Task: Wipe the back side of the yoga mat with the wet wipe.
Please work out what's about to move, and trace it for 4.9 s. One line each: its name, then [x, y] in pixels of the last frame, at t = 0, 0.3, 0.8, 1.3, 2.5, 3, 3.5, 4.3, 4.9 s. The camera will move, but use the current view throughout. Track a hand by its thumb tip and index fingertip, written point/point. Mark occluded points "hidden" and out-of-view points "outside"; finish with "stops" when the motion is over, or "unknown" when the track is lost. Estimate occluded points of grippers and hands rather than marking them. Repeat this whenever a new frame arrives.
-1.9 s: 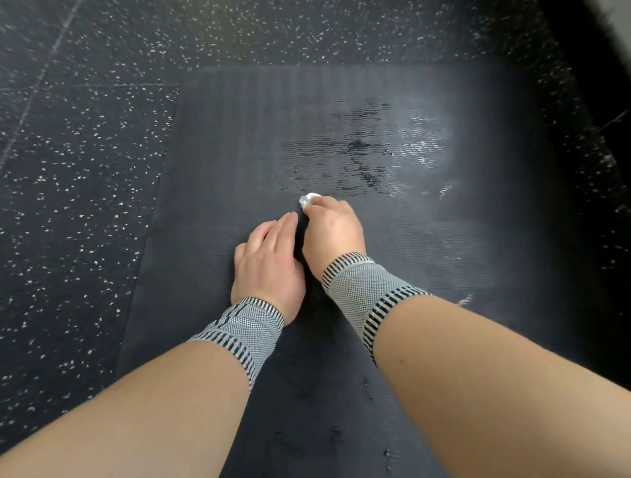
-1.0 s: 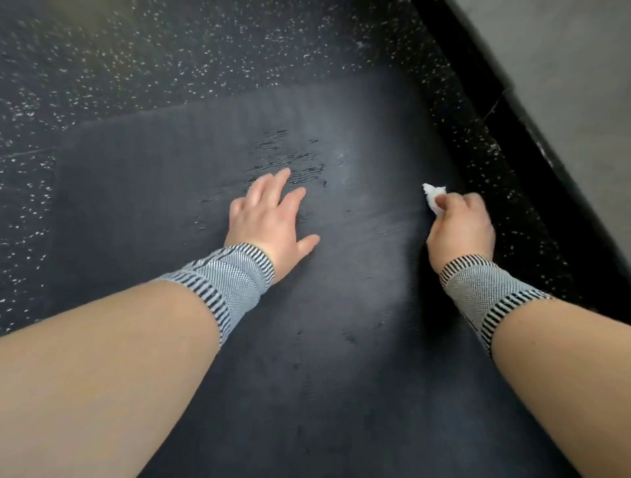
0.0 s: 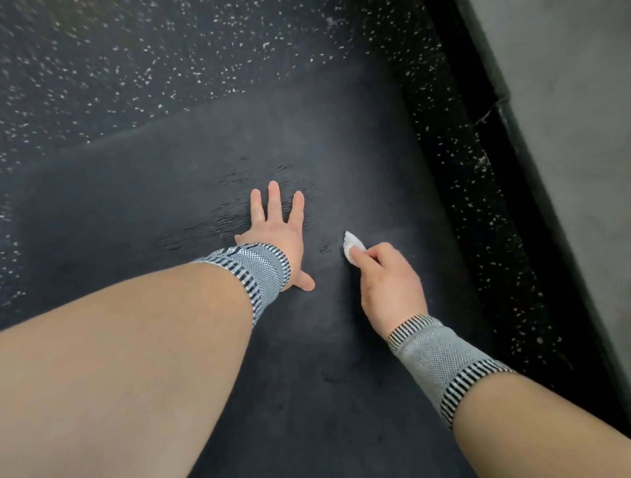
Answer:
white wet wipe: [353, 247] [391, 214] [371, 207] [439, 190] [349, 172] [390, 146] [406, 136] [392, 97] [317, 67]
left hand: [311, 288]/[296, 190] [314, 287]/[297, 189] [293, 224]/[319, 151] [296, 217]/[329, 134] [292, 216]/[328, 130] [296, 216]/[331, 132] [296, 213]/[331, 127] [273, 168]/[292, 85] [275, 169]/[292, 84]
right hand: [365, 275]/[355, 251] [385, 242]/[385, 223] [365, 234]/[368, 217] [434, 215]/[444, 184] [352, 177]/[361, 174] [393, 146]/[399, 163] [409, 137]/[411, 152] [386, 122]/[400, 105] [319, 80]/[324, 67]

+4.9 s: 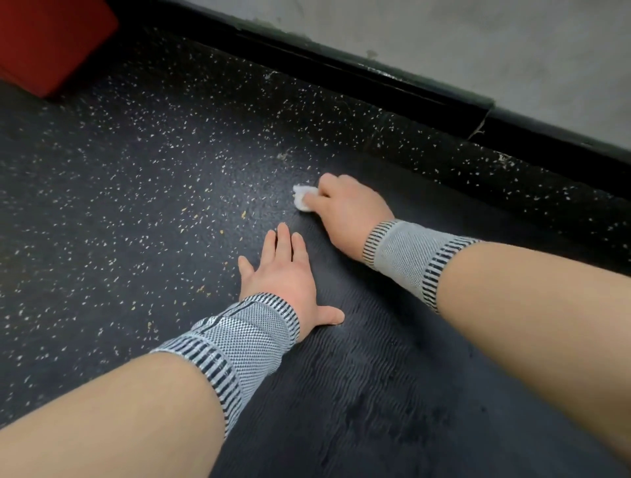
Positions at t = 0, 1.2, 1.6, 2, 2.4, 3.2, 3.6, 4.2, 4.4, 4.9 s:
white wet wipe: [305, 197] [475, 275] [501, 309] [524, 349] [474, 418] [447, 403] [479, 342] [425, 389] [441, 354] [433, 340]
left hand: [342, 312]/[292, 226] [340, 309]/[302, 225] [405, 357]/[414, 296] [410, 389]/[418, 300] [409, 390]/[419, 300] [396, 385]/[415, 301] [394, 385]/[396, 292] [384, 381]/[394, 291] [381, 379]/[394, 291] [375, 378]/[376, 282]
right hand: [318, 206]/[308, 192] [496, 289]/[486, 274] [508, 324]/[512, 315] [538, 361]/[529, 342] [499, 450]/[486, 434] [462, 418]/[454, 404] [496, 346]/[491, 333] [441, 405]/[427, 390] [458, 362]/[446, 348] [447, 344]/[437, 332]

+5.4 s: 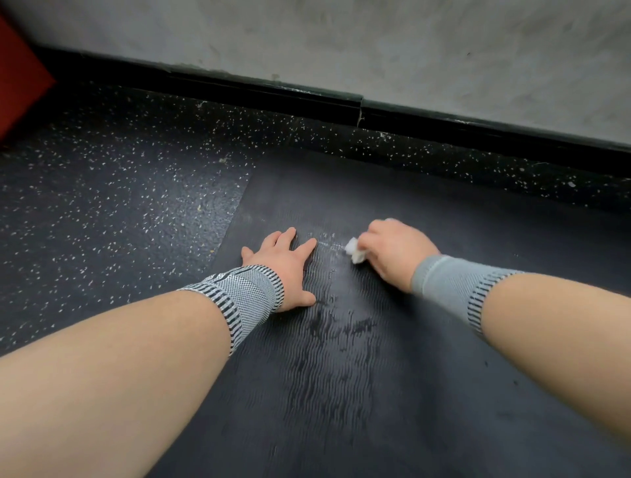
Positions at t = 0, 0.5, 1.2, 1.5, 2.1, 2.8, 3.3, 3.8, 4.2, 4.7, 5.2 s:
white wet wipe: [355, 250] [352, 237] [321, 250] [327, 239] [311, 228] [268, 267] [255, 262] [245, 229] [218, 257] [213, 282] [204, 319]
left hand: [316, 297]/[312, 235] [313, 299]/[290, 228] [296, 294]/[287, 230] [298, 296]/[279, 226] [281, 284]/[260, 227] [275, 285]/[241, 231] [229, 259]/[231, 228] [204, 259]/[218, 231] [196, 261]/[206, 228] [185, 268]/[198, 234] [182, 281]/[208, 263]
right hand: [365, 248]/[358, 245] [362, 237]/[356, 233] [329, 254]/[325, 250] [336, 238]/[332, 235] [320, 230]/[316, 226] [274, 263]/[272, 262] [261, 261]/[261, 257] [257, 229]/[254, 226] [231, 259]/[228, 255] [224, 280]/[218, 274] [214, 313]/[211, 306]

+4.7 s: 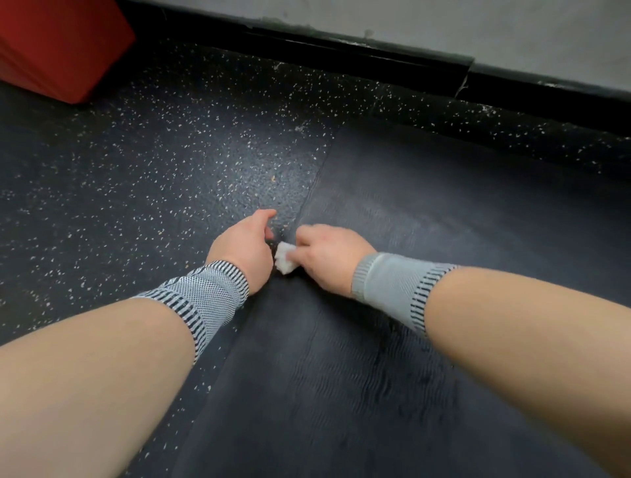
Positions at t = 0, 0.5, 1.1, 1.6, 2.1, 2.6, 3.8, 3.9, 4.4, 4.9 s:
white wet wipe: [286, 258] [277, 296] [319, 251] [349, 254] [357, 276] [379, 281] [452, 306] [449, 349] [550, 260] [614, 269]
left hand: [259, 240]/[272, 206] [255, 254]/[280, 238] [288, 321]/[289, 251] [299, 328]/[299, 253] [297, 330]/[307, 269] [326, 343]/[358, 278] [403, 326]/[424, 279] [415, 327]/[430, 281] [463, 316]/[474, 286] [506, 327]/[517, 300]
right hand: [298, 257]/[291, 250] [289, 291]/[283, 283] [332, 253]/[326, 245] [370, 259]/[360, 249] [378, 285]/[366, 276] [394, 294]/[387, 281] [479, 326]/[453, 305] [483, 382]/[459, 362] [572, 270]/[561, 259] [629, 279]/[623, 275]

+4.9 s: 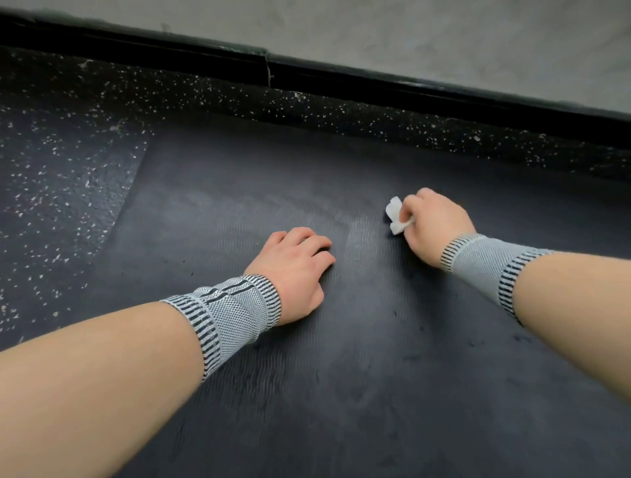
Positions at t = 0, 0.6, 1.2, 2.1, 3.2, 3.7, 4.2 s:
white wet wipe: [397, 215] [397, 262] [361, 388] [341, 360] [249, 412] [226, 419] [263, 290]
left hand: [321, 280]/[333, 255] [333, 292]/[346, 265] [326, 334]/[341, 300] [317, 352]/[330, 316] [178, 375]/[205, 303] [180, 377]/[207, 307] [154, 372]/[205, 307]
right hand: [406, 220]/[404, 218] [406, 267]/[407, 263] [374, 394]/[363, 386] [347, 374]/[351, 360] [265, 421]/[258, 413] [240, 423]/[235, 421] [271, 289]/[277, 275]

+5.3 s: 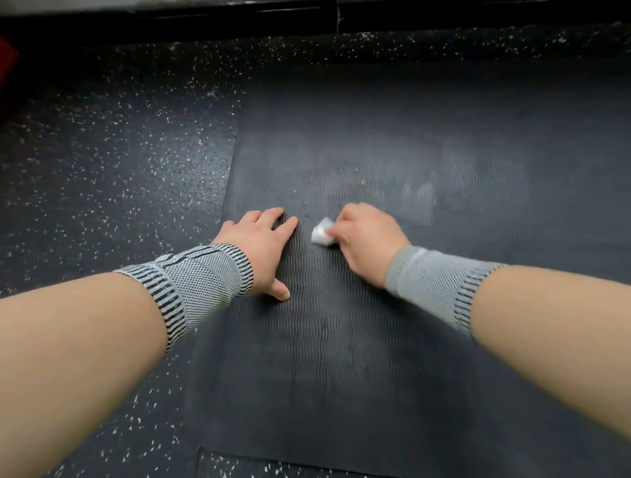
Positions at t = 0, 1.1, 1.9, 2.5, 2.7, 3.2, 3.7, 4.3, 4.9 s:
white wet wipe: [323, 233] [412, 201] [326, 222] [274, 236] [281, 203] [238, 234] [214, 338] [270, 283] [336, 280]
left hand: [288, 298]/[292, 213] [288, 299]/[293, 212] [290, 299]/[295, 212] [244, 271]/[243, 231] [236, 268]/[239, 233] [200, 279]/[212, 251] [200, 283]/[219, 254] [225, 300]/[242, 267] [280, 313]/[304, 280]
right hand: [338, 234]/[325, 228] [425, 206]/[420, 202] [341, 220]/[329, 220] [282, 238]/[271, 237] [295, 197]/[286, 193] [252, 226]/[241, 221] [230, 333]/[218, 331] [282, 282]/[268, 275] [357, 285]/[342, 273]

